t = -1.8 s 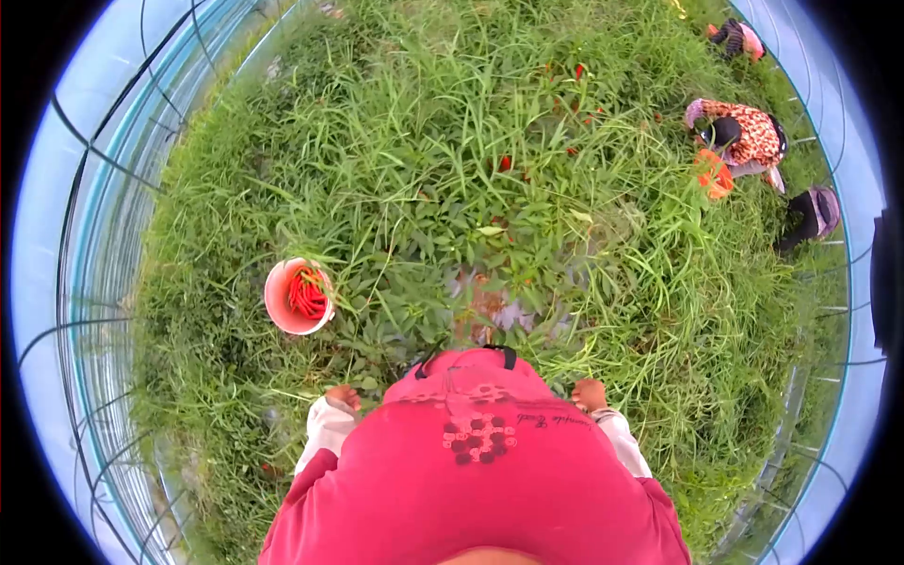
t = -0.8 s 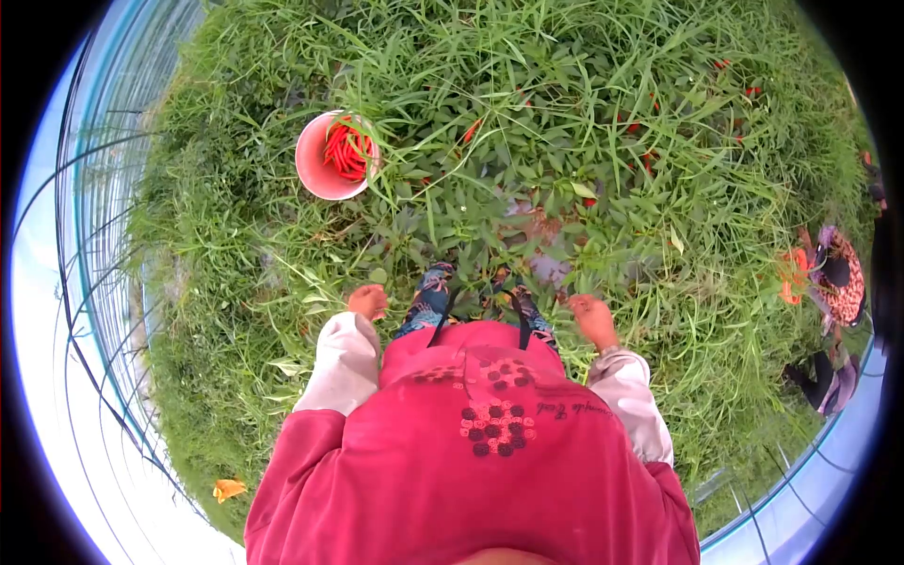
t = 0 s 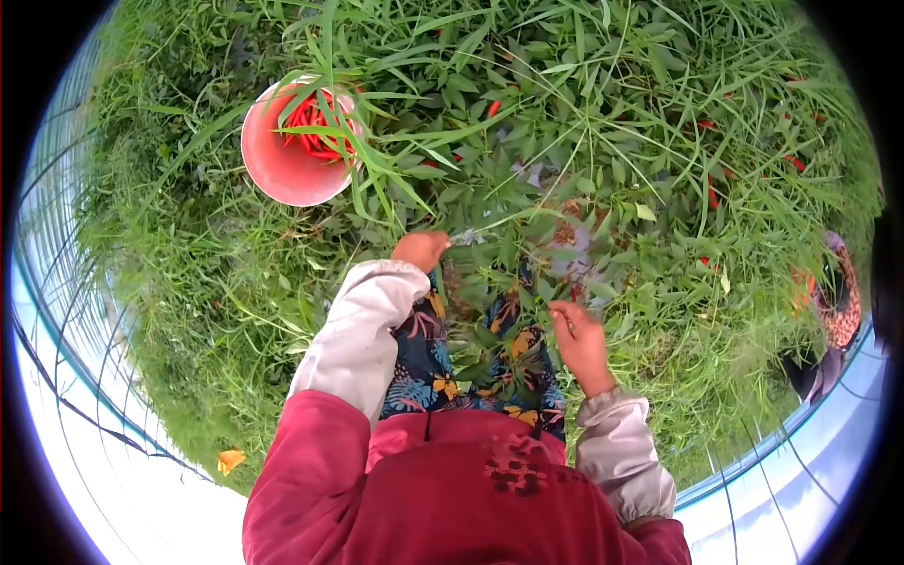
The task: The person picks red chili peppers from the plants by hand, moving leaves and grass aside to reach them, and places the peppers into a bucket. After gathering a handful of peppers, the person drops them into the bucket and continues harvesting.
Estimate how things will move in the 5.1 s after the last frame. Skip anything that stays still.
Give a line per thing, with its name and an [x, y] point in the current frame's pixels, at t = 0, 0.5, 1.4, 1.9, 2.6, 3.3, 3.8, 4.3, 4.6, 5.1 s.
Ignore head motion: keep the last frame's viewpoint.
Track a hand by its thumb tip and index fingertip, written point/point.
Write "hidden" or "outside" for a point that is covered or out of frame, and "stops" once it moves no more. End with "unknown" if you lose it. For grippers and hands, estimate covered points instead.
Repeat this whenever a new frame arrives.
red chili pepper: hidden hidden hidden hidden [424, 245] [439, 257] [437, 269] hidden hidden hidden
red chili pepper: hidden hidden hidden hidden hidden [430, 164] [430, 164] [419, 191] [414, 204] hidden
left hand: [443, 246]/[439, 242] [340, 315]/[348, 301] [414, 278]/[415, 272] [411, 226]/[411, 223] [408, 222]/[404, 214] [394, 215]/[392, 205] [404, 241]/[405, 230] [404, 246]/[405, 238] [407, 253]/[410, 237] [430, 219]/[429, 206]
right hand: [559, 316]/[557, 306] [472, 182]/[472, 177] [451, 178]/[451, 171] [449, 192]/[449, 189] [422, 251]/[428, 247] [433, 259]/[434, 266] [432, 278]/[437, 265] [415, 164]/[416, 161] [422, 172]/[423, 172] [434, 204]/[436, 199]

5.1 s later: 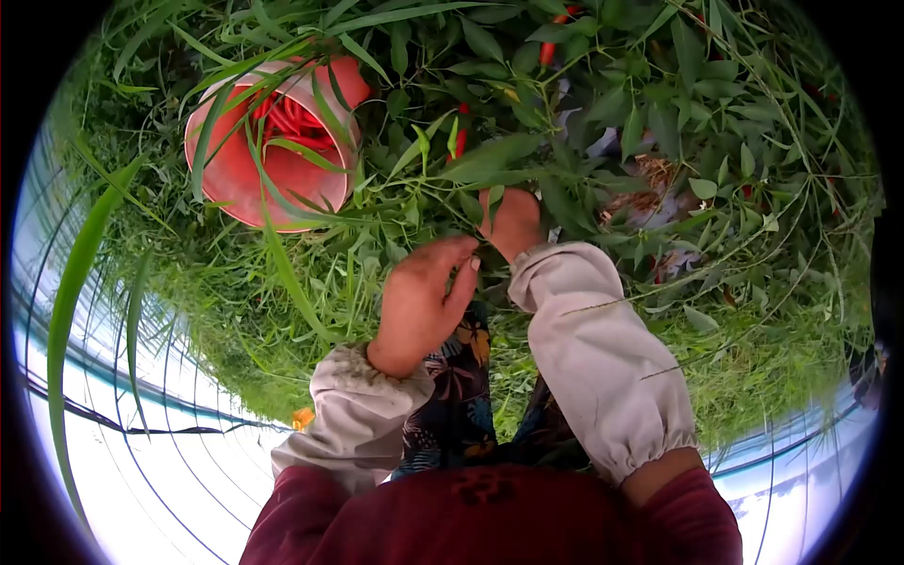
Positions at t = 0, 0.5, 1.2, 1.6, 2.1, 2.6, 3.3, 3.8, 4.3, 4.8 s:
red chili pepper: hidden hidden [445, 169] [394, 258] [321, 419] hidden hidden hidden hidden hidden
red chili pepper: [458, 138] [458, 138] [458, 138] [458, 138] [458, 138] [458, 138] [475, 173] [405, 213] [389, 264] [340, 361]
left hand: [469, 274]/[466, 246] [413, 273]/[407, 265] [450, 289]/[427, 258] [460, 297]/[441, 270] [452, 285]/[436, 274] [456, 291]/[442, 276] [455, 294]/[436, 271] [452, 286]/[434, 270] [459, 299]/[439, 265] [461, 296]/[440, 264]
right hand: [477, 207]/[480, 196] [467, 192]/[473, 182] [454, 186]/[463, 191] [416, 258]/[422, 244] [357, 384]/[357, 376] [375, 169]/[387, 163] [480, 158]/[499, 169] [413, 243]/[416, 232] [380, 348]/[378, 337] [341, 444]/[337, 428]

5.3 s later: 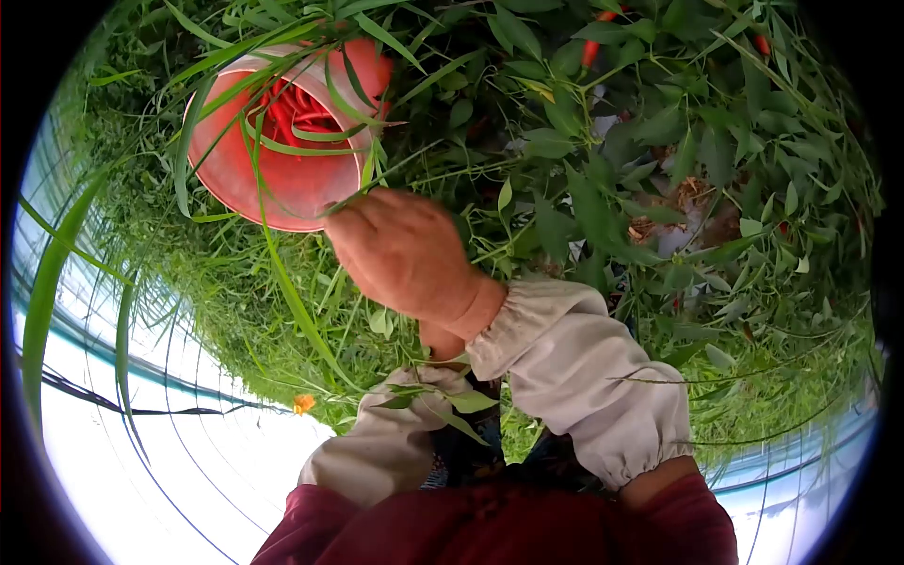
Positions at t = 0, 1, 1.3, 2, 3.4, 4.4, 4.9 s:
red chili pepper: hidden hidden hidden [483, 133] [423, 202] hidden hidden
left hand: [468, 308]/[444, 274] [422, 175]/[426, 171] [420, 178]/[426, 173] [429, 179]/[433, 169] [424, 193]/[440, 199] [422, 185]/[434, 186] [429, 181]/[435, 182]
right hand: [344, 235]/[338, 209] [470, 168]/[466, 163] [458, 164]/[455, 161] [468, 159]/[464, 160] [435, 258]/[422, 240] [466, 142]/[469, 142] [453, 172]/[454, 167]

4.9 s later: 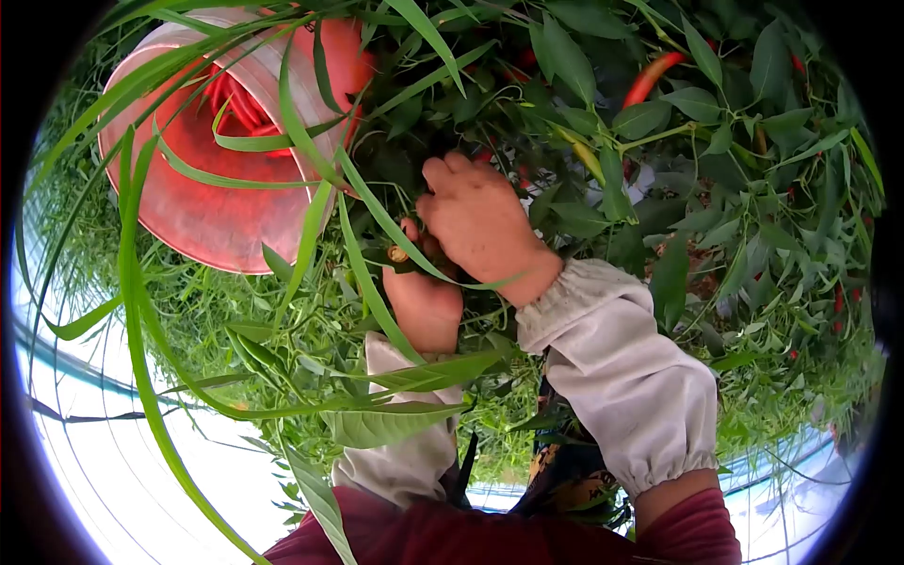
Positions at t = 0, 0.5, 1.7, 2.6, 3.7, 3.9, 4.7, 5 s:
red chili pepper: hidden hidden hidden hidden hidden hidden [508, 201] [526, 194]
left hand: [400, 227]/[408, 229] [418, 246]/[426, 222] [409, 230]/[400, 211] [538, 221]/[513, 196] [522, 221]/[507, 203] [521, 221]/[499, 205] [520, 213]/[486, 191] [522, 236]/[479, 179]
right hand: [438, 226]/[439, 218] [435, 244]/[448, 243] [475, 196]/[473, 180] [482, 221]/[487, 208] [492, 180]/[501, 182] [499, 186]/[508, 188] [540, 207]/[555, 212] [557, 227]/[571, 222]

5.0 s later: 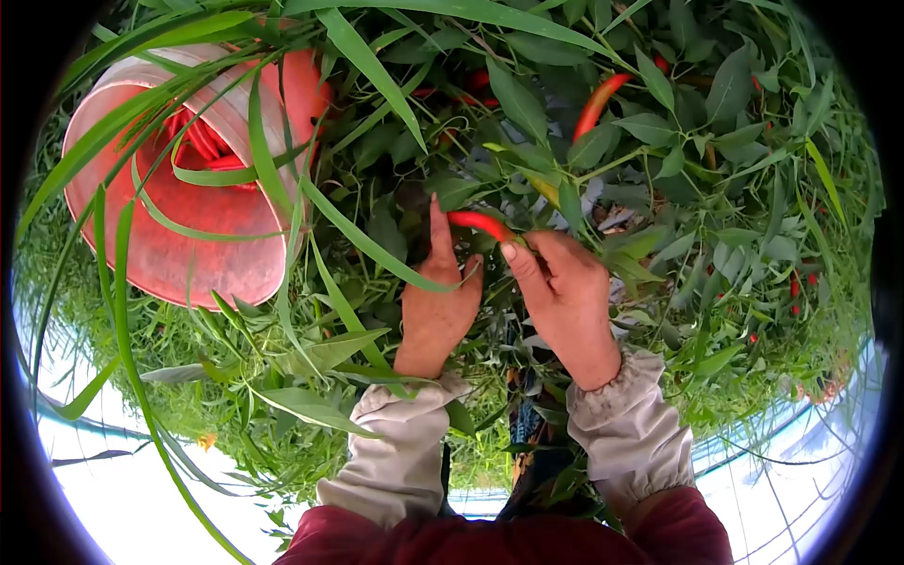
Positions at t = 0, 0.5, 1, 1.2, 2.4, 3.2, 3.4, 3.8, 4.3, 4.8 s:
long red chili pepper: hidden hidden hidden [461, 134] [175, 396] hidden hidden hidden hidden hidden
red chili pepper: hidden hidden hidden hidden hidden hidden hidden [486, 264] [479, 371] [533, 236]
left hand: [477, 259]/[433, 206] [485, 261]/[459, 228] [486, 279]/[463, 258] [469, 275]/[459, 264] [487, 272]/[479, 276] [477, 298]/[475, 278] [483, 288]/[473, 275] [410, 245]/[411, 233] [390, 269]/[401, 252] [445, 250]/[432, 224]
right hand: [511, 253]/[524, 247] [293, 379]/[278, 307] [431, 156]/[438, 164] [463, 172]/[471, 169] [319, 505]/[324, 486] [380, 168]/[390, 157] [386, 160]/[391, 154] [411, 200]/[426, 201] [425, 305]/[437, 300] [524, 147]/[502, 154]

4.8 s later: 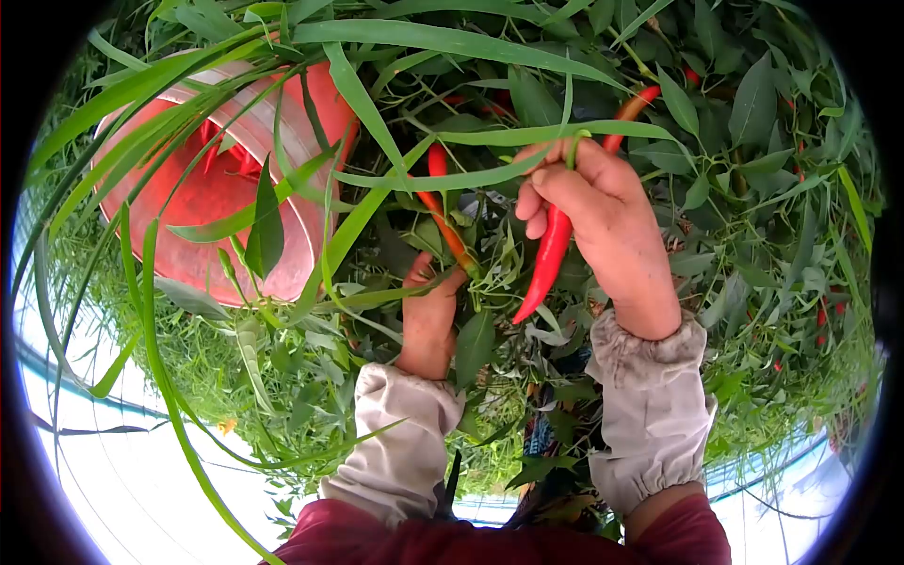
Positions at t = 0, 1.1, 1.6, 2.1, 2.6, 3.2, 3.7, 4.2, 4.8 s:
red chili pepper: [548, 260] hidden [471, 396] [353, 357] hidden hidden hidden hidden hidden
red chili pepper: [436, 162] [478, 218] [256, 463] hidden hidden hidden hidden hidden hidden
orange-green chili pepper: [445, 229] [411, 251] [256, 528] hidden hidden hidden hidden hidden hidden
curved orange-red chili pepper: [627, 114] [627, 114] [627, 114] [627, 114] [627, 114] [627, 114] [627, 114] [641, 209] [611, 373]
left hand: [467, 265]/[457, 238] [471, 275]/[462, 249] [476, 265]/[466, 248] [471, 263]/[458, 245] [475, 267]/[421, 233] [539, 288]/[555, 245] [608, 306]/[595, 239] [616, 309]/[611, 263] [611, 302]/[604, 261]
right hand: [542, 169]/[521, 174] [484, 292]/[497, 285] [359, 461]/[355, 436] [244, 471]/[238, 433] [619, 184]/[626, 167] [615, 192]/[615, 169] [620, 271]/[624, 247] [619, 289]/[635, 272] [622, 287]/[623, 251]

